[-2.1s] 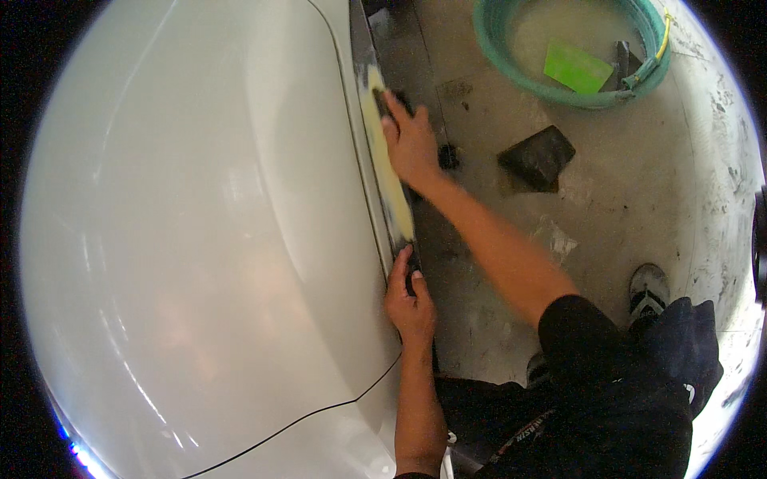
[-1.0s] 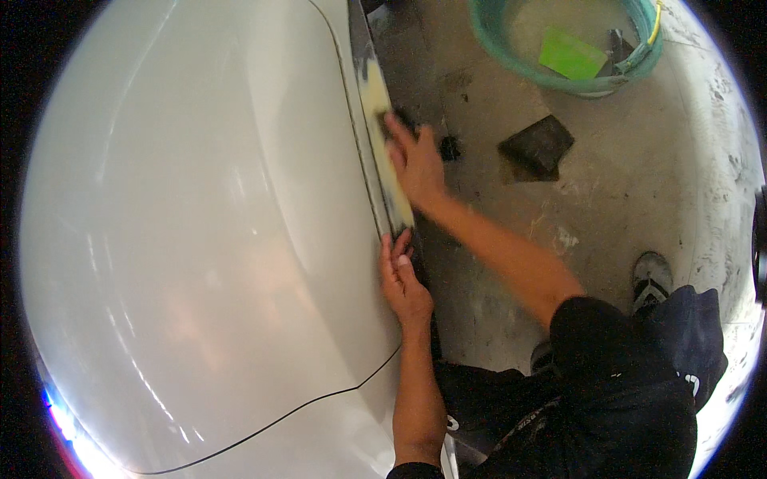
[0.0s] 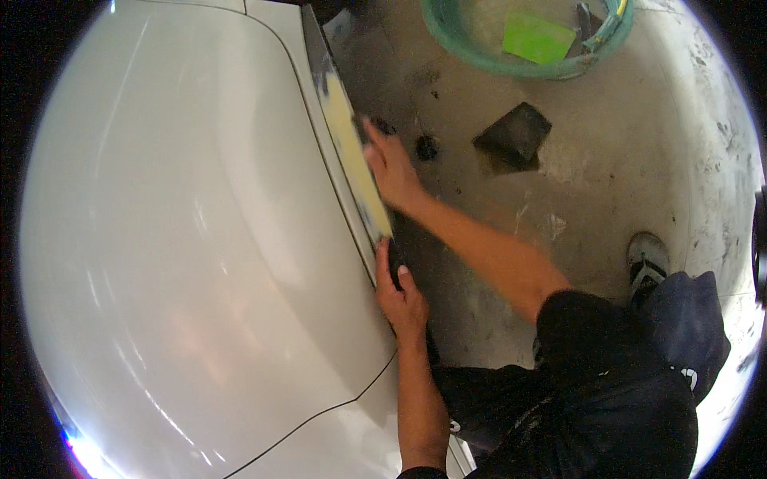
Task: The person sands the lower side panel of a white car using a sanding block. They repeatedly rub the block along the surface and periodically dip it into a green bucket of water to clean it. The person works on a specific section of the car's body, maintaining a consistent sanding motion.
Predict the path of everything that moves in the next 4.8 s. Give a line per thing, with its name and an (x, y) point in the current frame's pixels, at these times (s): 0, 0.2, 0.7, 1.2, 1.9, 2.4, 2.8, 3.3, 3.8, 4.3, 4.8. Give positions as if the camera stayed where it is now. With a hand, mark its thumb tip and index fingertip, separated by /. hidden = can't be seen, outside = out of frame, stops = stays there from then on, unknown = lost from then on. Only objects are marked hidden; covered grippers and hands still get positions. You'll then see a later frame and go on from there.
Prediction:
black sanding block with sandpaper: (374, 141) (372, 142) (347, 105) (348, 90) (354, 92) (353, 106) (359, 117) (367, 138) (353, 109) (344, 87) (366, 142)
right hand: (367, 146)/(364, 120) (366, 153)/(363, 125) (344, 104)/(347, 82) (346, 96)/(347, 79) (346, 88)/(343, 65) (349, 104)/(349, 80) (355, 119)/(355, 94) (361, 137)/(362, 110) (348, 107)/(348, 82) (346, 91)/(348, 67) (362, 149)/(359, 117)

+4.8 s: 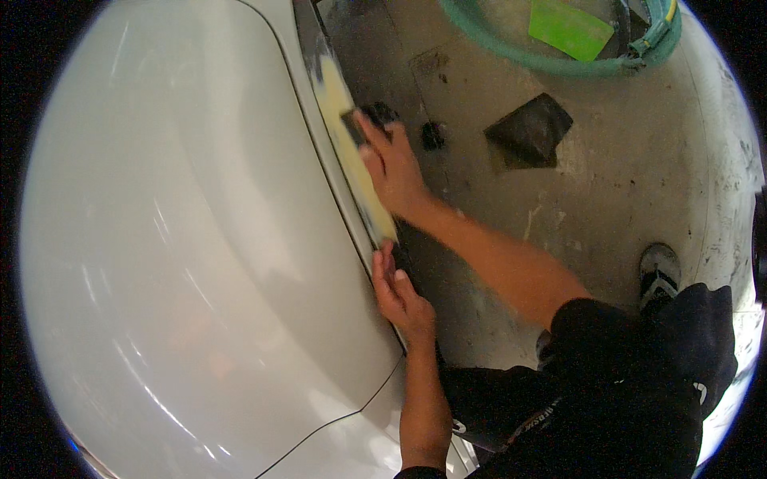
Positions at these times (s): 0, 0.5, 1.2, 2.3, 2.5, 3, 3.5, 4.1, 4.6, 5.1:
black sanding block with sandpaper: (364, 134) (351, 76) (350, 73) (395, 194) (389, 167) (397, 177) (385, 132) (379, 139) (372, 96) (364, 84)
left hand: (398, 272)/(380, 250) (400, 268)/(382, 246) (391, 272)/(375, 248) (370, 299)/(363, 256) (369, 299)/(365, 253) (375, 302)/(367, 251) (378, 293)/(370, 249) (381, 288)/(374, 248) (384, 288)/(378, 250) (384, 286)/(379, 252)
right hand: (360, 141)/(357, 108) (348, 87)/(351, 60) (345, 81)/(347, 56) (387, 202)/(385, 165) (386, 183)/(385, 150) (391, 185)/(390, 151) (386, 160)/(383, 126) (369, 138)/(370, 105) (366, 99)/(367, 77) (356, 86)/(356, 62)

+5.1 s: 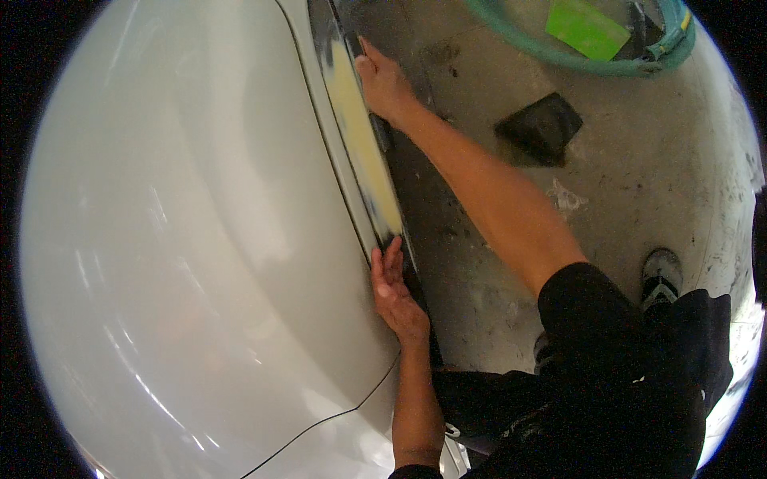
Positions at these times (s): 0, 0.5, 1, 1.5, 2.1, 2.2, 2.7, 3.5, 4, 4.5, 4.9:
black sanding block with sandpaper: (366, 72) (368, 104) (381, 121) (365, 80) (367, 85) (371, 101) (405, 196) (398, 202) (375, 105) (367, 84) (363, 77)
left hand: (382, 283)/(376, 247) (381, 283)/(378, 246) (380, 284)/(375, 245) (385, 285)/(379, 248) (382, 283)/(376, 244) (380, 283)/(374, 242) (369, 295)/(360, 246) (366, 288)/(363, 241) (369, 286)/(366, 242) stops
right hand: (357, 73)/(358, 48) (364, 99)/(366, 74) (378, 121)/(375, 99) (363, 75)/(360, 53) (359, 91)/(360, 65) (367, 117)/(368, 88) (390, 184)/(393, 148) (390, 195)/(390, 157) (368, 126)/(369, 93) (356, 96)/(360, 71) (355, 82)/(359, 54)

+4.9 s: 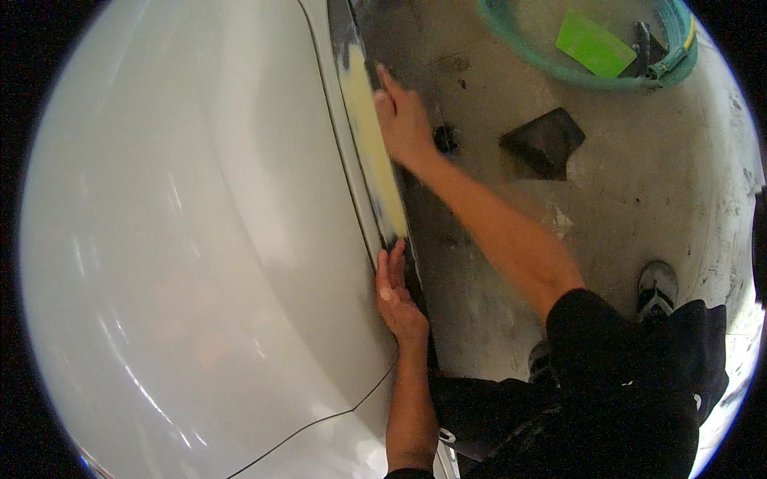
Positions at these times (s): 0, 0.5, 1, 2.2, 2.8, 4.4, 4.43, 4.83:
black sanding block with sandpaper: (383, 91) (375, 78) (377, 96) (400, 207) (386, 128) (394, 165) (394, 164) (386, 16)
left hand: (383, 286)/(383, 246) (387, 285)/(386, 249) (379, 285)/(377, 248) (371, 301)/(362, 253) (389, 280)/(373, 247) (390, 281)/(380, 247) (392, 280)/(380, 247) (418, 231)/(397, 202)
right hand: (376, 95)/(380, 70) (370, 75)/(375, 55) (372, 112)/(377, 90) (396, 205)/(394, 171) (386, 137)/(383, 110) (384, 168)/(386, 134) (389, 172)/(391, 140) (346, 12)/outside

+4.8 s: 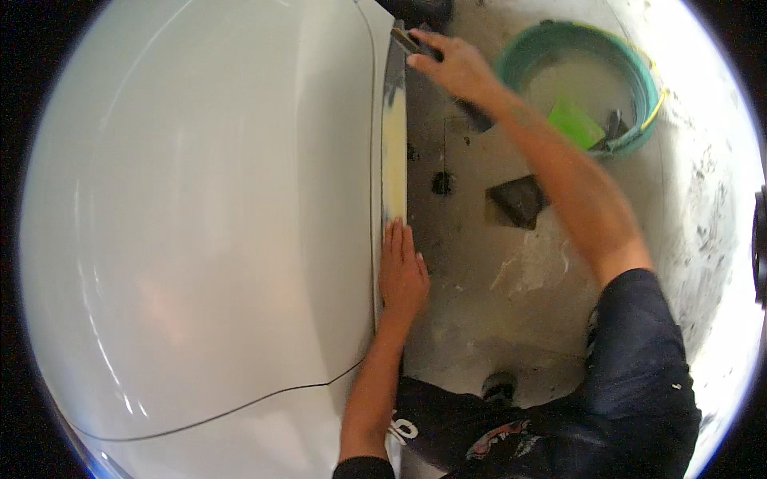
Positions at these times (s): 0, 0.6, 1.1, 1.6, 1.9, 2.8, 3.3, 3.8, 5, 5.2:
black sanding block with sandpaper: (439, 74) (603, 80) (425, 119) (582, 80) (585, 99) (561, 103) (548, 94) (566, 143) (573, 102) (566, 82)
left hand: (414, 251)/(403, 223) (414, 191)/(407, 164) (425, 196)/(410, 171) (414, 237)/(405, 209) (406, 235)/(400, 204) (407, 177)/(400, 154) (405, 187)/(407, 156) (406, 211)/(403, 181) (485, 221)/(479, 198) (487, 222)/(485, 200)
right hand: (412, 62)/(415, 36) (578, 92)/(566, 86) (406, 156)/(398, 145) (573, 82)/(551, 67) (572, 107)/(553, 92) (564, 109)/(551, 91) (546, 93)/(538, 78) (560, 132)/(544, 110) (559, 105)/(544, 73) (546, 92)/(531, 55)

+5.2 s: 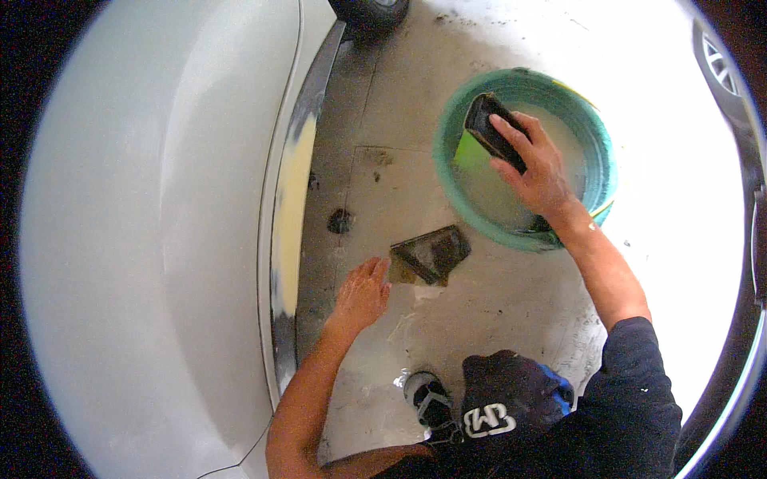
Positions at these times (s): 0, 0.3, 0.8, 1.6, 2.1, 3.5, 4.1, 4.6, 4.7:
black sanding block with sandpaper: (508, 144) (427, 272) (459, 264) stops
dark gray sandpaper sheet: hidden hidden hidden hidden hidden (512, 155) (520, 165) (501, 135) (500, 137)
bunch of wet sandpaper scraps: hidden hidden hidden hidden hidden (553, 185) (558, 183) (562, 171) (565, 179)
left hand: (386, 286)/(385, 260) (402, 254)/(403, 241) (403, 237)/(401, 225) (386, 254)/(385, 239) (387, 273)/(387, 255) (382, 253)/(385, 238) (500, 194)/(509, 155) (481, 134)/(491, 135) (480, 134)/(492, 138)
right hand: (491, 163)/(489, 119) (416, 295)/(393, 259) (526, 153)/(527, 144) (527, 152)/(530, 143) (518, 127)/(514, 118) (555, 153)/(535, 143) (551, 154)/(536, 147) (555, 112)/(549, 101) (549, 114)/(539, 103)

